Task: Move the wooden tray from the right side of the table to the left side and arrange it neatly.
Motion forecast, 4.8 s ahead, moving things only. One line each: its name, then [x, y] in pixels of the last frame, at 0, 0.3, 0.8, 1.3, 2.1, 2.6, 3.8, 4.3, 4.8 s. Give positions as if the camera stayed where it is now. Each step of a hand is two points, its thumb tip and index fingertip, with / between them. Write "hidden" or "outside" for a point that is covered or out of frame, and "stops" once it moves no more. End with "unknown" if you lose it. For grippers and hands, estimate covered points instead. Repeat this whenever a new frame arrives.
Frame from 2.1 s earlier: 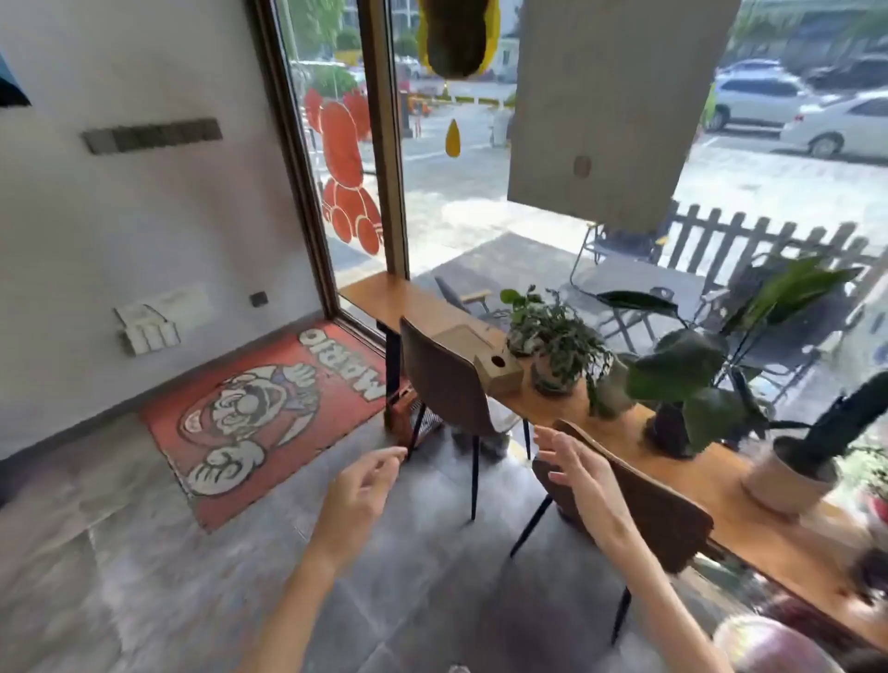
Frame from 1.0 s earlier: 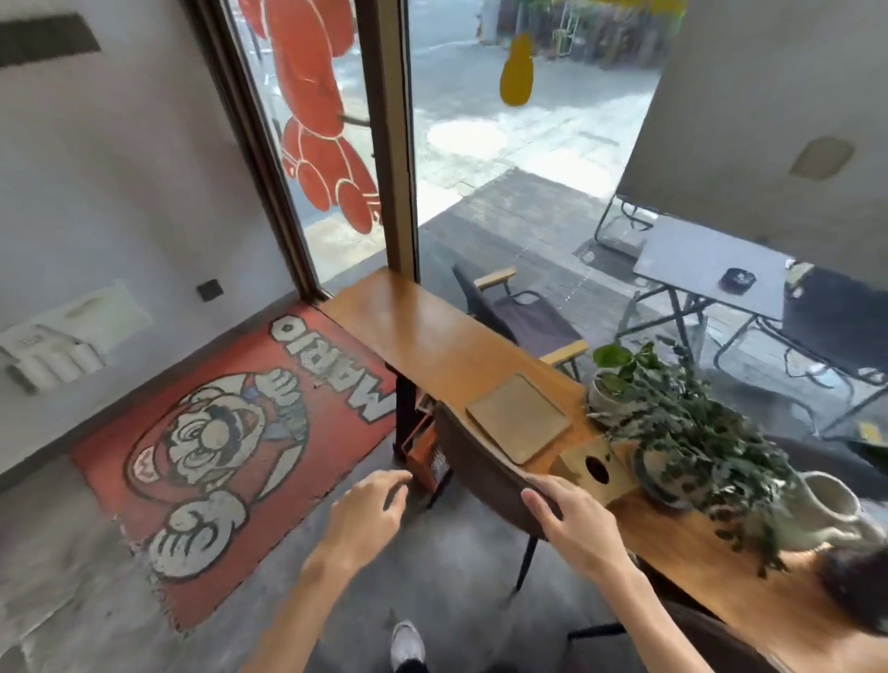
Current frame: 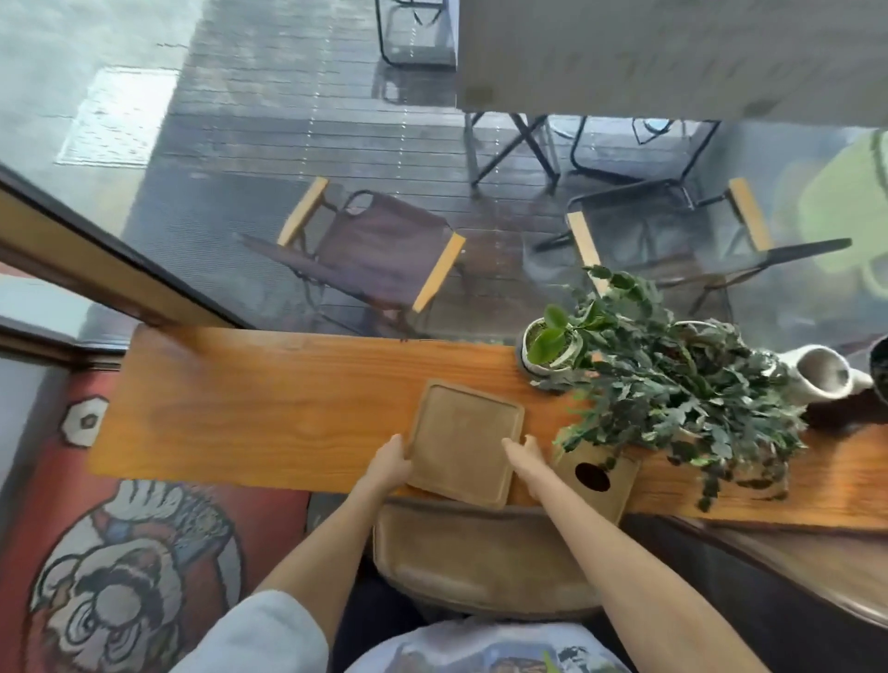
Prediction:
square wooden tray: [465, 443] [462, 443] [322, 446] [170, 469] [227, 418] [230, 393] [227, 379] stops
left hand: [417, 458]/[398, 435] [417, 460]/[394, 445] [267, 485]/[259, 471] [104, 521]/[108, 496] [167, 436]/[172, 429] [172, 413]/[172, 393] [190, 431]/[184, 394] stops
right hand: [506, 437]/[530, 438] [498, 448]/[510, 456] [364, 446]/[372, 445] [208, 452]/[228, 455] [262, 409]/[286, 401] [268, 398]/[287, 384] [247, 429]/[268, 396] [248, 428]/[268, 400] [254, 434]/[268, 402]

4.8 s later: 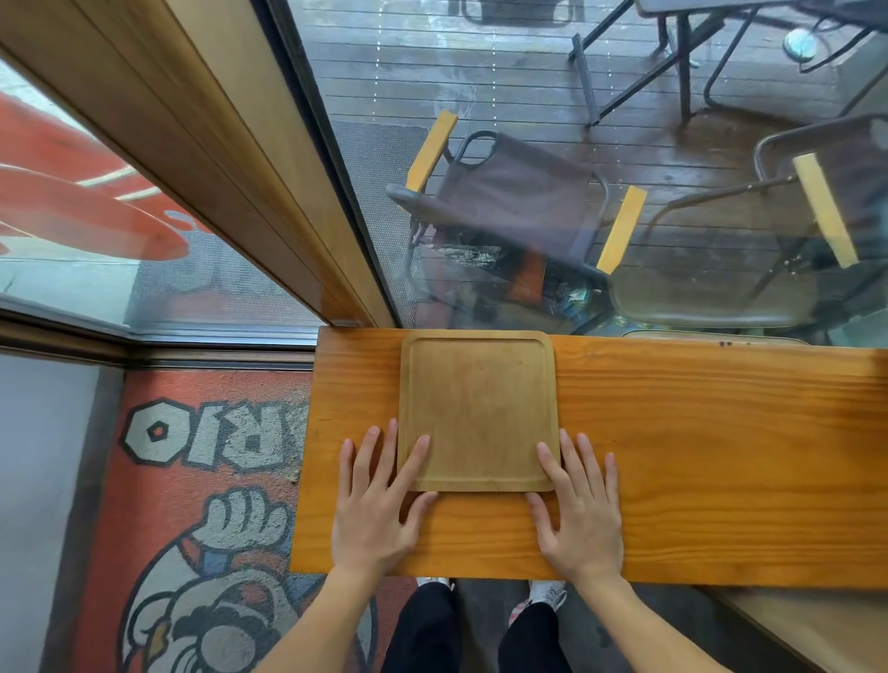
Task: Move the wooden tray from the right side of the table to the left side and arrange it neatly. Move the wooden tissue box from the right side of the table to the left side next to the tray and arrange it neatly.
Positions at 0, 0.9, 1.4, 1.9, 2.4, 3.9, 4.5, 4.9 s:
wooden tissue box with oval hole: outside outside outside outside outside [331, 495] [316, 397] [359, 369]
left hand: [429, 492]/[415, 437] [430, 491]/[418, 435] [407, 579]/[406, 495] outside outside [215, 635]/[216, 544] [246, 434]/[259, 406] [299, 382]/[298, 362]
right hand: [532, 493]/[544, 443] [532, 491]/[543, 442] [618, 535]/[609, 535] outside outside [332, 618]/[406, 466] [305, 422]/[340, 374] [350, 373]/[380, 349]

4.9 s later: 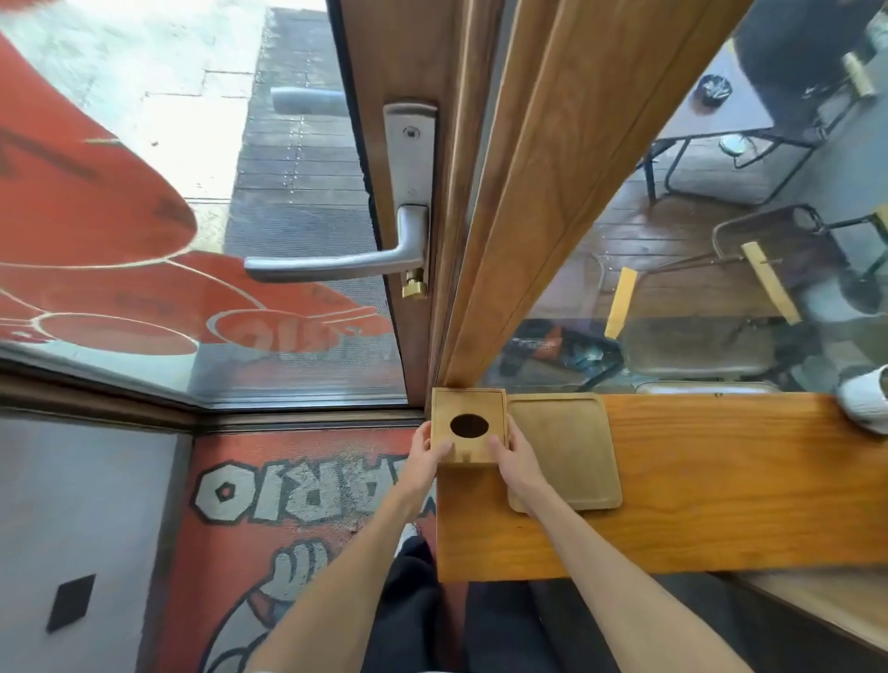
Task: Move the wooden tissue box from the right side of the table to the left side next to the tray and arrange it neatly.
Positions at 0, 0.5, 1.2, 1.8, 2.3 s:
left hand: [454, 440]/[438, 425] [460, 431]/[438, 417] [456, 420]/[437, 407] [464, 421]/[450, 412] [466, 473]/[451, 429]
right hand: [488, 432]/[497, 414] [495, 432]/[513, 412] [494, 430]/[508, 421] [494, 434]/[506, 422] [481, 472]/[499, 427]

